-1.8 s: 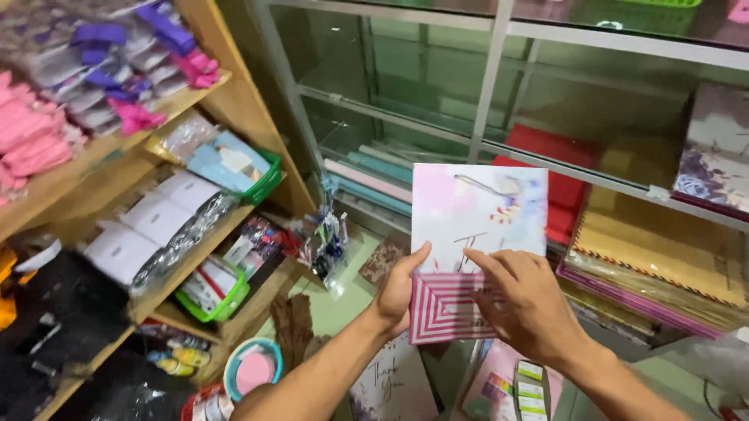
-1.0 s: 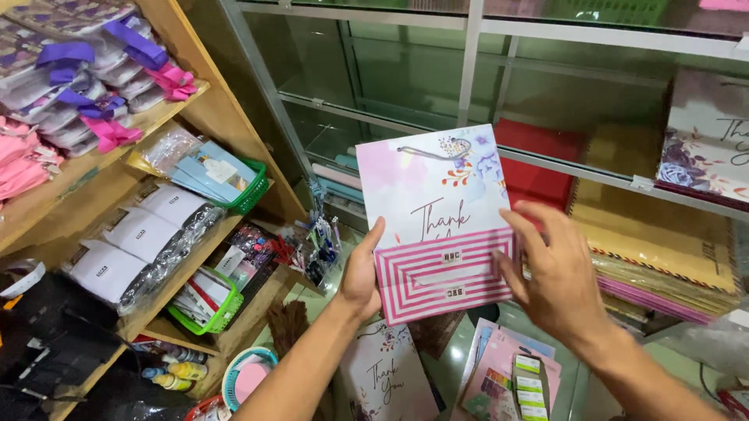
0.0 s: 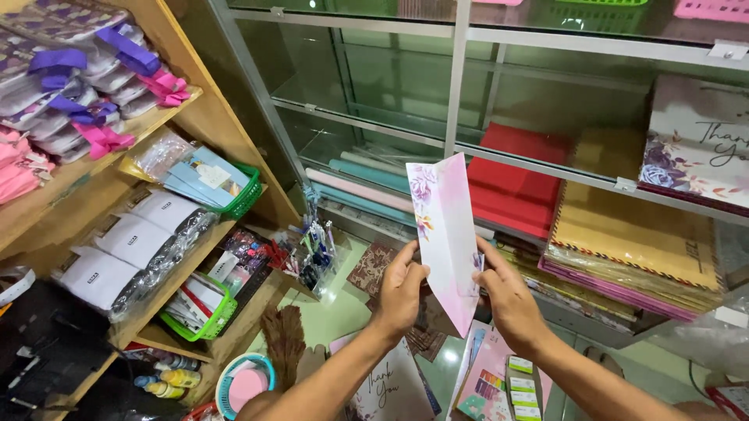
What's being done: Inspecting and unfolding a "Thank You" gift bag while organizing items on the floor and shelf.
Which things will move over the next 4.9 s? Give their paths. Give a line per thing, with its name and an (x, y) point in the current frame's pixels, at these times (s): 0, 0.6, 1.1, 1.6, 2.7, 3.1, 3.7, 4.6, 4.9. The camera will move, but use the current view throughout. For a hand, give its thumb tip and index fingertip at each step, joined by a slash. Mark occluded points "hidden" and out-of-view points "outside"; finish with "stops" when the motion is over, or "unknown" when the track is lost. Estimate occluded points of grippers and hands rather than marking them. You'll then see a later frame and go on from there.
floral Thank You gift bag: (446, 240) (446, 245) (443, 226) (456, 231) (469, 224) (472, 208) (464, 214) (412, 216) (459, 242)
left hand: (427, 265)/(434, 240) (429, 257)/(426, 263) (419, 250)/(426, 242) (455, 275)/(448, 234) (472, 302)/(465, 258) (412, 236)/(418, 250) (408, 249)/(420, 248) (401, 236)/(397, 229) (480, 315)/(463, 257)
right hand: (477, 273)/(466, 236) (488, 263)/(478, 227) (483, 254)/(511, 203) (461, 264)/(452, 239) (483, 247)/(472, 238) (494, 235)/(479, 233) (501, 234)/(486, 229) (489, 236)/(489, 226) (484, 244)/(453, 250)

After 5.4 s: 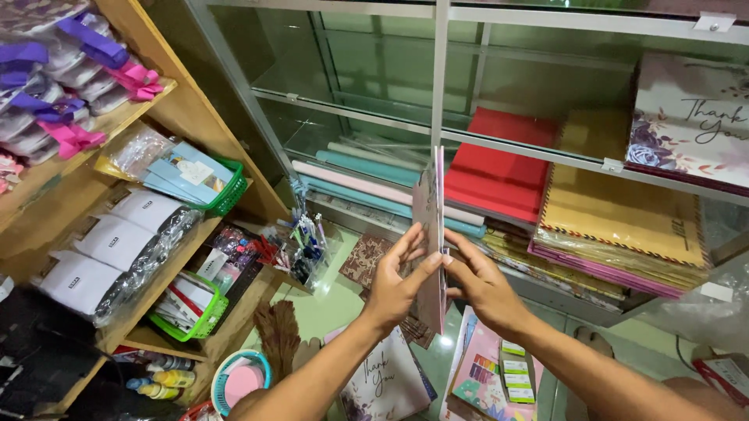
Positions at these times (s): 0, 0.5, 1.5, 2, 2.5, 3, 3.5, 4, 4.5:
floral Thank You gift bag: (432, 237) (432, 237) (457, 238) (448, 242) (458, 230) (438, 235) (439, 230) (463, 242) (494, 196)
left hand: (435, 259)/(419, 223) (427, 257)/(421, 227) (436, 280)/(424, 263) (406, 242)/(403, 251) (406, 240)/(410, 231) (428, 257)/(436, 245) (403, 250)/(413, 232) (435, 266)/(449, 252) (424, 261)/(408, 245)
right hand: (450, 258)/(442, 232) (447, 266)/(441, 231) (459, 252)/(463, 219) (492, 238)/(480, 232) (553, 196)/(546, 181) (447, 261)/(440, 235) (462, 263)/(444, 240) (456, 262)/(459, 234) (524, 218)/(516, 217)

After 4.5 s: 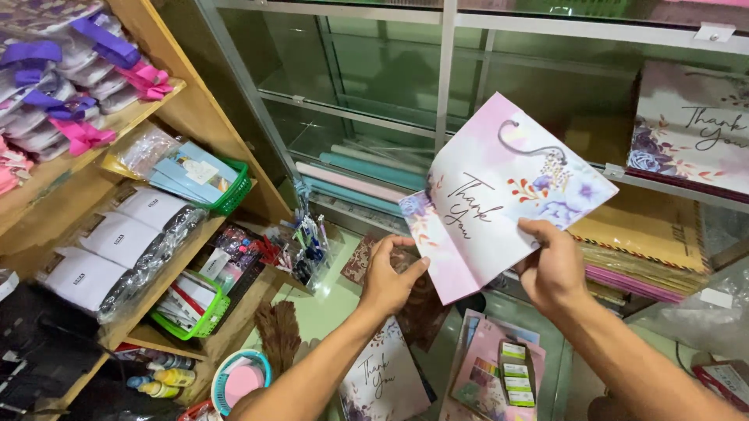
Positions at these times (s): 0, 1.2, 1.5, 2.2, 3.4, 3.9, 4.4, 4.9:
floral Thank You gift bag: (497, 199) (433, 222) (454, 238) (451, 254) (445, 255) (444, 255) (440, 262) (440, 266)
left hand: (427, 262)/(411, 246) (407, 255)/(405, 234) (449, 298)/(451, 230) (427, 258)/(440, 245) (418, 262)/(413, 234) (400, 257)/(400, 228) (415, 256)/(418, 235) (427, 271)/(435, 235)
right hand: (526, 221)/(519, 220) (489, 224)/(513, 194) (458, 253)/(458, 223) (477, 238)/(462, 238) (472, 258)/(468, 224) (490, 252)/(508, 206) (472, 259)/(469, 230) (469, 257)/(450, 228)

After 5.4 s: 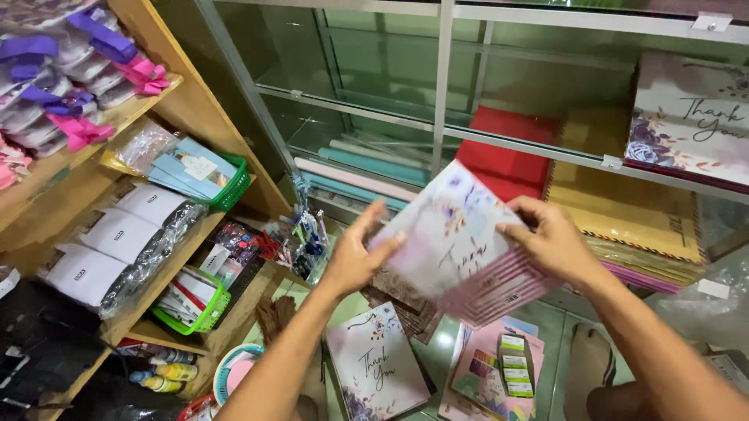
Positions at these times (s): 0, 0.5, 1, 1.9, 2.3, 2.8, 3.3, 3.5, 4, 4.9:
floral Thank You gift bag: (461, 243) (434, 241) (470, 219) (686, 123) (692, 123) (679, 122) stops
floral Thank You gift bag: (376, 364) (376, 364) (376, 364) hidden hidden hidden (374, 365) (380, 353) (376, 346) (429, 212)
left hand: (401, 245)/(386, 203) (453, 273)/(449, 255) (425, 235)/(437, 224) (657, 156)/(640, 115) (638, 160)/(637, 123) (596, 199)/(578, 156) (342, 345)/(325, 346) (357, 375)/(338, 369) (361, 367)/(349, 359) (381, 215)/(428, 221)
right hand: (497, 233)/(498, 227) (460, 248)/(436, 244) (537, 249)/(537, 209) (679, 191)/(712, 154) (673, 193)/(713, 159) (631, 209)/(652, 174) (431, 348)/(430, 326) (403, 368)/(415, 345) (399, 348)/(407, 332) (440, 281)/(436, 249)

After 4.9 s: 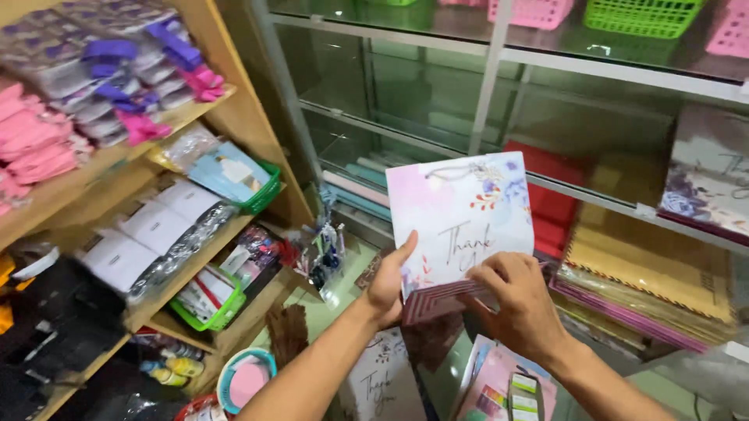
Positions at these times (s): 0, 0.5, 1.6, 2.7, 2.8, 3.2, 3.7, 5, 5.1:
floral Thank You gift bag: (461, 234) (442, 248) (460, 258) (474, 240) (450, 238) (472, 257) (470, 255) (483, 238) (481, 238)
left hand: (416, 231)/(462, 243) (409, 238)/(441, 246) (443, 278)/(461, 282) (432, 272)/(436, 260) (435, 269)/(441, 255) (456, 287)/(462, 258) (451, 293)/(458, 259) (431, 270)/(453, 262) (430, 272)/(450, 262)
right hand: (470, 303)/(470, 270) (464, 301)/(470, 252) (489, 293)/(487, 249) (522, 245)/(557, 220) (500, 260)/(536, 222) (474, 283)/(469, 257) (476, 284)/(468, 258) (516, 256)/(496, 248) (515, 256)/(497, 246)

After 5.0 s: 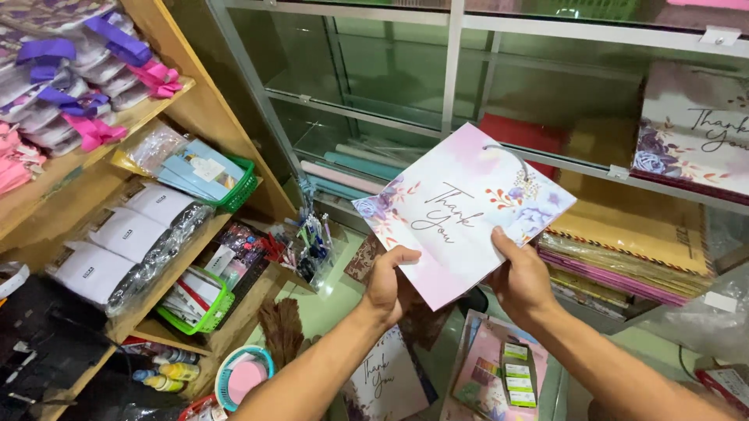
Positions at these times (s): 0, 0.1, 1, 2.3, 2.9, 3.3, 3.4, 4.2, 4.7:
floral Thank You gift bag: (463, 215) (462, 215) (423, 206) (446, 240) (448, 233) (444, 225) (443, 225) (463, 263) (444, 248)
left hand: (414, 252)/(436, 242) (413, 255)/(433, 242) (411, 252)/(406, 237) (436, 258)/(436, 234) (422, 246)/(416, 248) (399, 237)/(398, 223) (401, 235)/(401, 225) (458, 282)/(447, 235) (411, 253)/(422, 255)
right hand: (498, 231)/(479, 224) (497, 231)/(479, 222) (489, 239)/(492, 230) (458, 269)/(454, 232) (492, 240)/(491, 213) (493, 231)/(506, 199) (490, 234)/(518, 195) (472, 258)/(468, 228) (481, 262)/(474, 224)

